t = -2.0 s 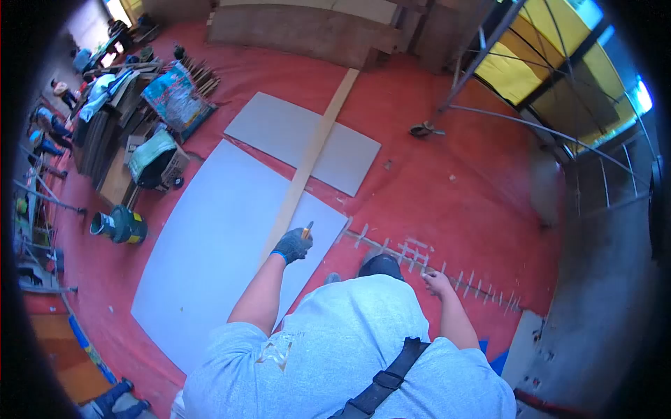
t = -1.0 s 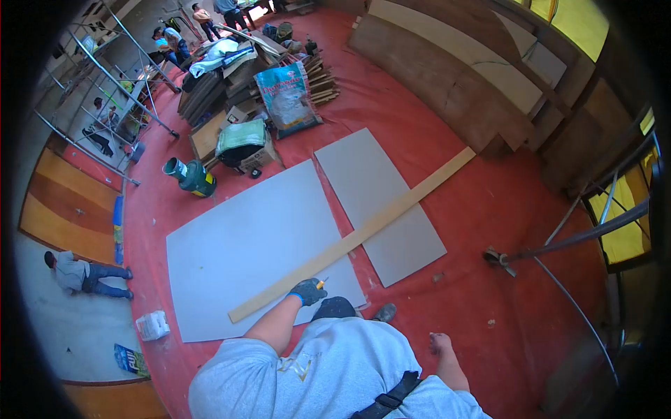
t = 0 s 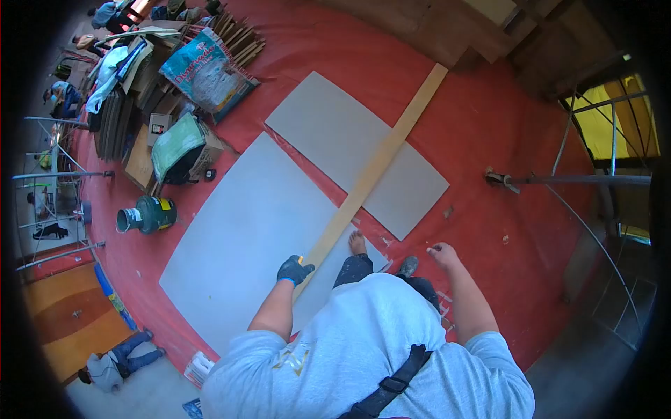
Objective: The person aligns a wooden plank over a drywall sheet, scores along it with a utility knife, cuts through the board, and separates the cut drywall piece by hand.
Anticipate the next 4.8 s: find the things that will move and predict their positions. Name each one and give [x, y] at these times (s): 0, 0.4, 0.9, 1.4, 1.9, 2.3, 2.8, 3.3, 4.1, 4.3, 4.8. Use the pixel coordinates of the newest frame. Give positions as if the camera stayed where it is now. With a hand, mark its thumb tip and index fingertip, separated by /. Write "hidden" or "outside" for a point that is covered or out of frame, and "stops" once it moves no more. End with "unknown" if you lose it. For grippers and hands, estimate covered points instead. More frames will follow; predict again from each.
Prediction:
yellow utility knife: [301, 260] [309, 243] [332, 218] hidden hidden hidden hidden hidden hidden hidden hidden
left hand: [313, 268]/[298, 261] [322, 251]/[305, 242] [341, 227]/[326, 216] [339, 226]/[331, 217] [329, 232]/[324, 222] stops
right hand: [427, 250]/[434, 249] [425, 226]/[430, 227] [396, 178]/[398, 173] [377, 164]/[371, 157] [376, 173]/[371, 166] [378, 174]/[371, 167] [381, 182]/[370, 165] stops

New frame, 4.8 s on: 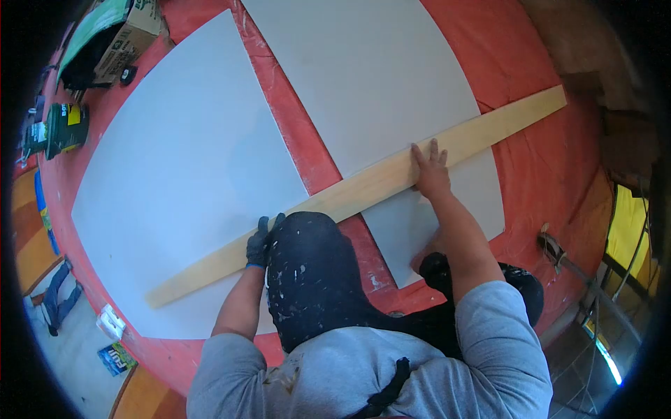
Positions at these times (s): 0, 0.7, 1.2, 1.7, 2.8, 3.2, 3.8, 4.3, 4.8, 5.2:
long light wooden plank: [369, 186] [370, 187] [370, 186] [370, 187] [378, 182] [400, 174] stops
yellow utility knife: hidden hidden hidden hidden [300, 205] [300, 194] [423, 109] [465, 115] [456, 117] [449, 112]
left hand: [278, 235]/[272, 220] [277, 234]/[272, 214] [273, 237]/[277, 217] [277, 236]/[278, 216] [302, 214]/[298, 198] [309, 200]/[302, 184] [427, 129]/[417, 104] [462, 132]/[449, 112] [467, 142]/[444, 115] [452, 121]/[439, 107]
right hand: [417, 189]/[414, 144] [422, 186]/[414, 145] [419, 185]/[413, 144] [422, 179]/[414, 143] [413, 184]/[422, 143] [412, 175]/[450, 148] [415, 175]/[451, 149] [410, 173]/[443, 150] [421, 166]/[450, 149] [418, 162]/[442, 151]

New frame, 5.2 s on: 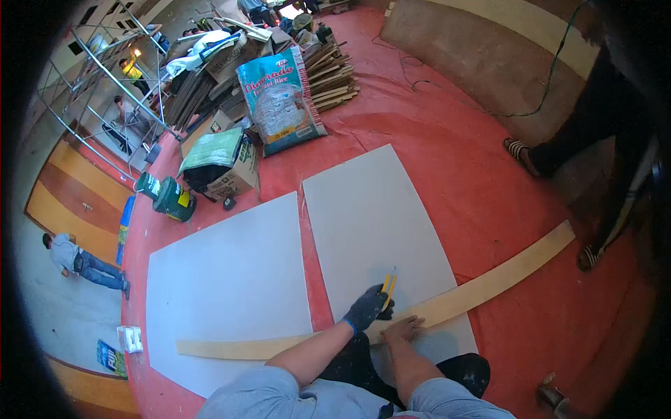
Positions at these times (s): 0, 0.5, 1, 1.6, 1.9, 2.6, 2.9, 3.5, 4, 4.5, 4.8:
yellow utility knife: [389, 289] [381, 227] [389, 232] [404, 232] [402, 245] [442, 290] [447, 289] [448, 288] [403, 304] [444, 285] [447, 288]
left hand: [385, 295]/[386, 285] [395, 257]/[385, 228] [391, 251]/[392, 236] [398, 246]/[404, 239] [411, 259]/[405, 254] [439, 293]/[437, 287] [443, 292]/[442, 287] [444, 290]/[441, 291] [398, 307]/[397, 305] [439, 289]/[440, 285] [441, 291]/[441, 289]
right hand: [391, 325]/[416, 318] [385, 256]/[397, 234] [390, 257]/[399, 245] [403, 250]/[412, 252] [416, 269]/[429, 265] [432, 317]/[464, 297] stops

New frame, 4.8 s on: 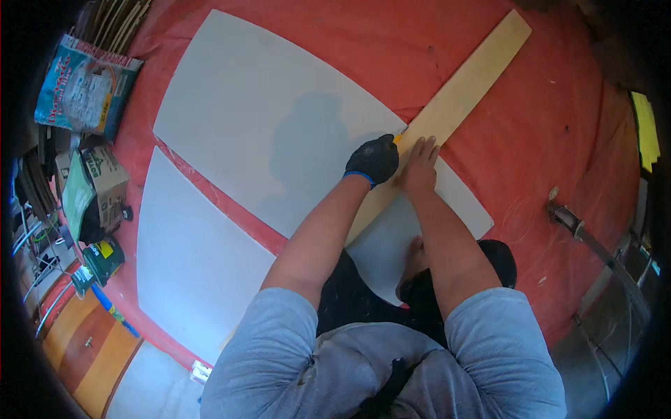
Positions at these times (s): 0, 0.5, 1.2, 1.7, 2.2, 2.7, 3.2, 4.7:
yellow utility knife: [397, 139] [330, 215] [285, 272] [331, 198] [352, 199] [365, 200] stops
left hand: [391, 149]/[389, 142] [324, 224]/[324, 213] [280, 277]/[282, 277] [334, 207]/[330, 193] [362, 213]/[351, 198] [368, 217]/[359, 203] stops
right hand: [398, 178]/[424, 136] [399, 184]/[420, 138] [395, 165]/[399, 147] [392, 187]/[428, 139] stops

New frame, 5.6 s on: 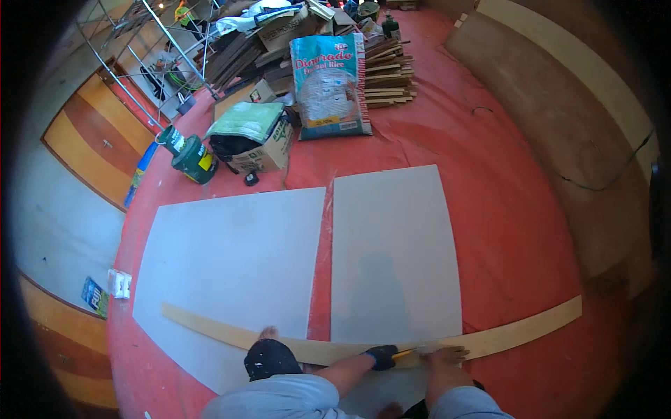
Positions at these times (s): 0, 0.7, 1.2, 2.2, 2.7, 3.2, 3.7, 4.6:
yellow utility knife: [402, 354] [392, 354] [386, 350] [371, 340] [375, 328] [289, 299] [281, 311] [291, 311]
left hand: [394, 364]/[395, 354] [381, 362]/[384, 354] [385, 363]/[386, 352] [372, 349]/[368, 339] [380, 337]/[374, 327] [295, 312]/[288, 297] [287, 319]/[277, 315] [295, 322]/[285, 314]

